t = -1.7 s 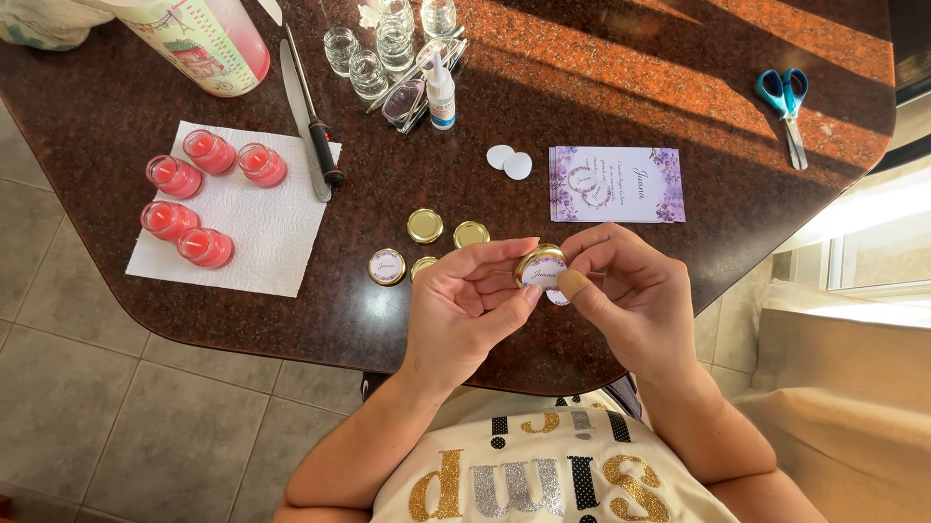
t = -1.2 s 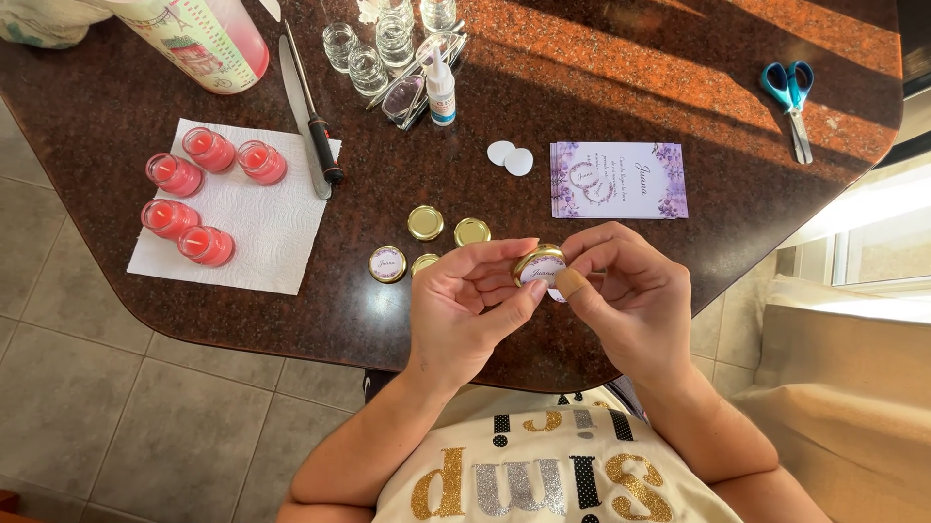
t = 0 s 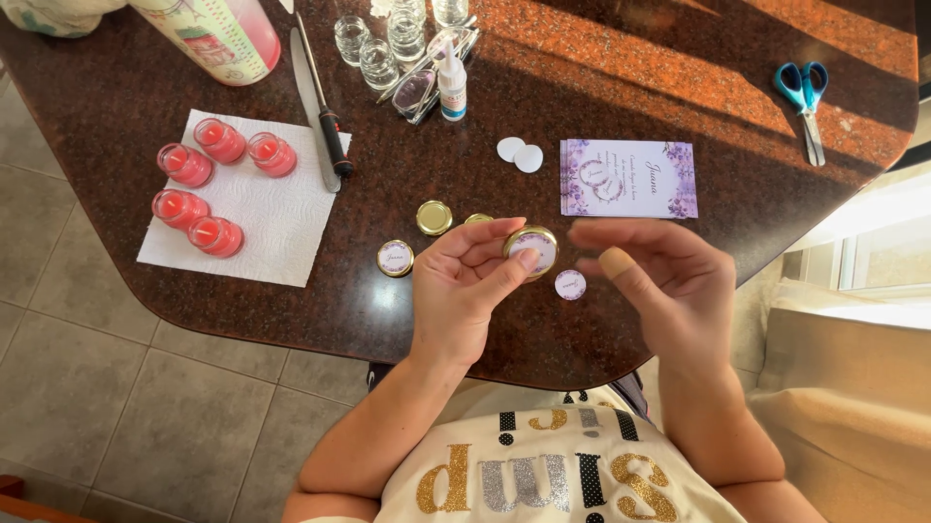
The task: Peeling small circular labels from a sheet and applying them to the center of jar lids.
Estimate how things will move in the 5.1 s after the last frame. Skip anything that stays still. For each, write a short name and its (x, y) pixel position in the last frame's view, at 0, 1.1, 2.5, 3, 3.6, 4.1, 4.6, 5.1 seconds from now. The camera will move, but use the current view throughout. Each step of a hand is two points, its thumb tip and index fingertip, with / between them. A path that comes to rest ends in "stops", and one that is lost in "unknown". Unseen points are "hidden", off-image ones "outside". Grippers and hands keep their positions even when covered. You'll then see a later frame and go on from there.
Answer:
gold jar lid with floral label: (529, 251) (544, 279) (564, 313) (558, 313) (560, 318) (563, 310) (562, 307) (554, 327)
left hand: (533, 255)/(520, 223) (553, 281)/(519, 241) (581, 324)/(562, 245) (573, 318)/(548, 264) (566, 311)/(552, 257) (550, 285)/(550, 248) (552, 299)/(541, 237) (567, 309)/(552, 242)
right hand: (588, 258)/(590, 242) (534, 304)/(549, 253) (549, 315)/(571, 287) (538, 345)/(556, 288) (532, 334)/(566, 290) (527, 329)/(574, 280) (537, 340)/(565, 272) (533, 339)/(555, 289)

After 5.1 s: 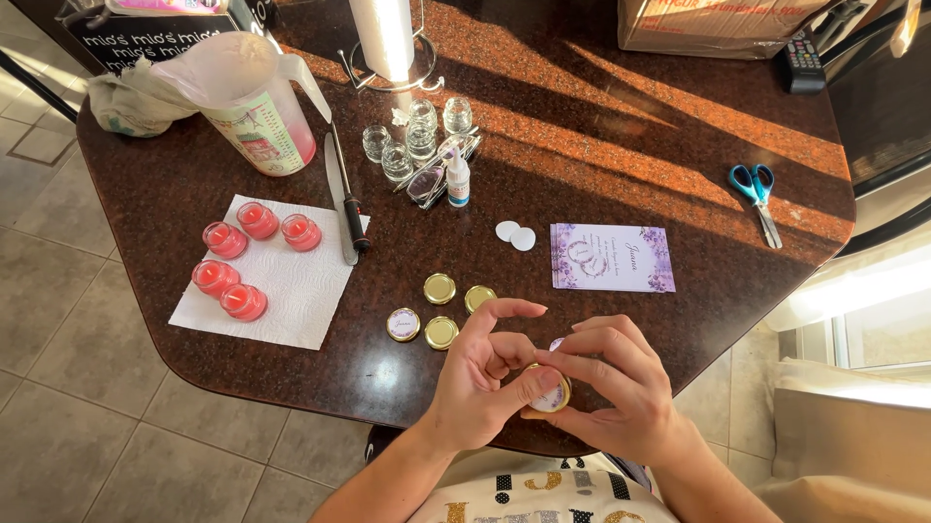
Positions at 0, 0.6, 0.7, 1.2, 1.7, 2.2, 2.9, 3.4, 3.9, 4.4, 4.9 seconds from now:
gold jar lid with floral label: (545, 389) (550, 396) (552, 400) (561, 395) (560, 399) (558, 408) (556, 402) (561, 353) (552, 330) (532, 341) (526, 349)
left hand: (556, 373)/(542, 313) (547, 385)/(540, 326) (545, 393)/(542, 320) (555, 397)/(553, 319) (555, 400)/(554, 320) (553, 417)/(554, 327) (575, 427)/(559, 337) (541, 370)/(539, 328) (551, 360)/(534, 328) (561, 348)/(568, 293) (555, 354)/(563, 322)
right hand: (526, 401)/(544, 354) (532, 424)/(545, 358) (534, 420)/(553, 360) (537, 418)/(551, 359) (543, 418)/(549, 361) (539, 442)/(550, 372) (547, 419)/(558, 373) (525, 375)/(568, 318) (566, 354)/(562, 337) (556, 355)/(555, 349) (553, 370)/(561, 357)

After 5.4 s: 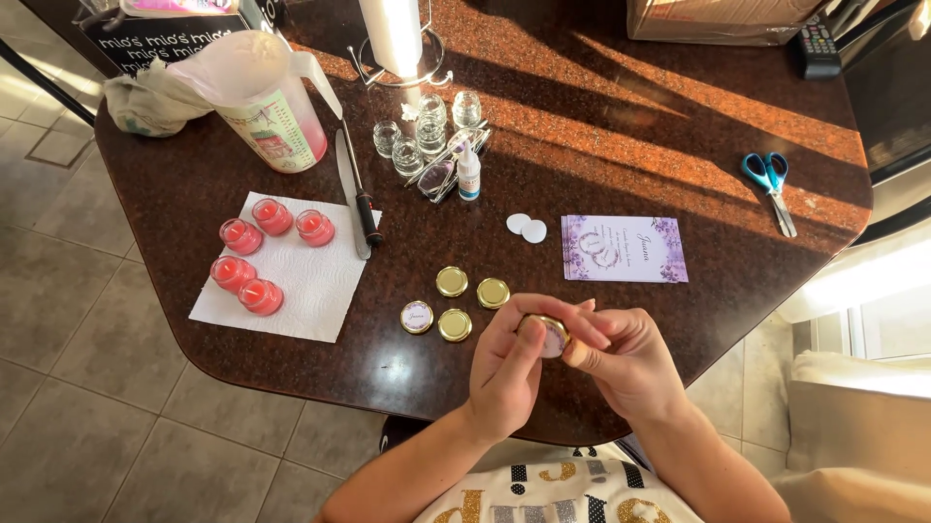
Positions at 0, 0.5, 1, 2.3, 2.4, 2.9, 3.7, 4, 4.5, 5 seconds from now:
gold jar lid with floral label: (543, 336) (563, 336) (544, 342) (518, 251) (488, 246) (467, 251) stops
round purple floral label: (571, 338) (571, 338) (571, 338) (571, 338) (571, 338) (571, 338) (564, 343) (554, 333) (539, 345) (547, 354)
left hand: (541, 327)/(572, 317) (573, 362)/(581, 292) (569, 361)/(543, 319) (418, 317)/(396, 298) (389, 317)/(376, 308) (408, 321)/(413, 319) (488, 331)/(499, 329) (549, 347)/(555, 334) (537, 356)/(533, 340) (542, 373)/(539, 345)
right hand: (567, 347)/(585, 365) (592, 341)/(581, 332) (575, 392)/(566, 314) (509, 272)/(507, 236) (484, 264)/(475, 236) (555, 282)/(560, 268) (569, 352)/(571, 329) (558, 355)/(567, 307) (552, 351)/(562, 345) (562, 368)/(562, 360)

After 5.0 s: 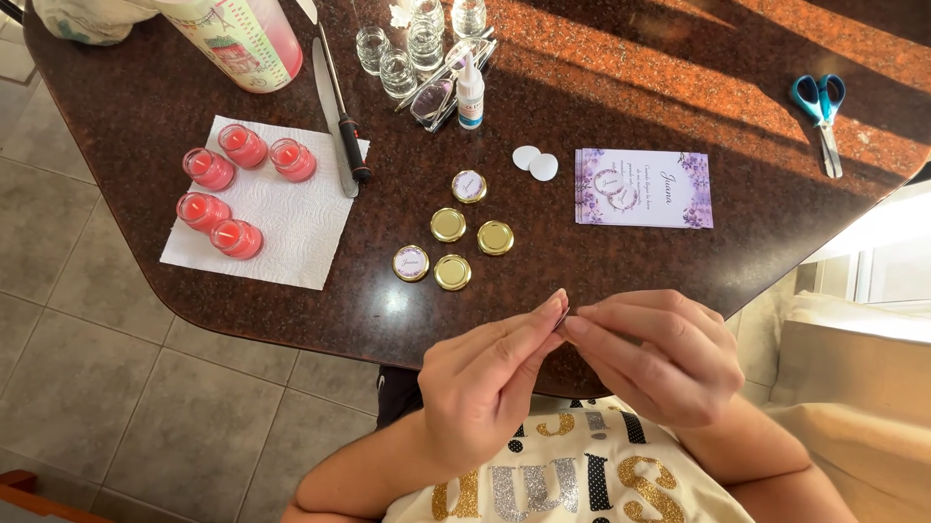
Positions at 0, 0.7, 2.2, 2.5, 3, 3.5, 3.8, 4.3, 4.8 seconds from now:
round purple floral label: (561, 318) (565, 322) (569, 347) (570, 347) (567, 345) (570, 351) stops
left hand: (552, 335)/(551, 305) (552, 348)/(552, 314) (555, 372)/(556, 341) (554, 371)/(557, 342) (553, 367)/(555, 338) (548, 379)/(561, 347) stops
right hand: (576, 330)/(576, 322) (590, 350)/(571, 332) (590, 363)/(576, 356) (592, 365)/(575, 354) (588, 365)/(575, 353) (596, 375)/(579, 360) stops

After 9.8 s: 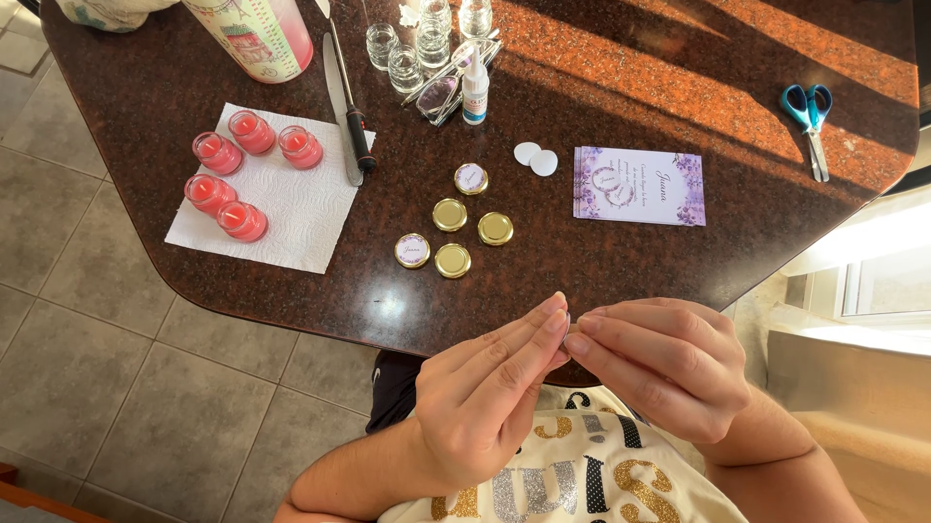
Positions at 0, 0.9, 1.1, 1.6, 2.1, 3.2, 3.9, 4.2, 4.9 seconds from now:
round purple floral label: (567, 330) (659, 236) (705, 180) (706, 128) (683, 104) (679, 119) stops
left hand: (548, 354)/(556, 323) (628, 268)/(648, 221) (673, 213)/(713, 145) (667, 168)/(708, 89) (645, 143)/(688, 68) (654, 151)/(687, 77) (655, 152)/(687, 87) (655, 153)/(687, 88) (654, 148)/(683, 74)
right hand: (597, 359)/(577, 338) (701, 264)/(672, 246) (736, 206)/(712, 184) (776, 196)/(707, 151) (740, 169)/(685, 124) (733, 185)/(677, 138) (738, 196)/(677, 148) (734, 195)/(681, 149) (694, 157)/(699, 132)

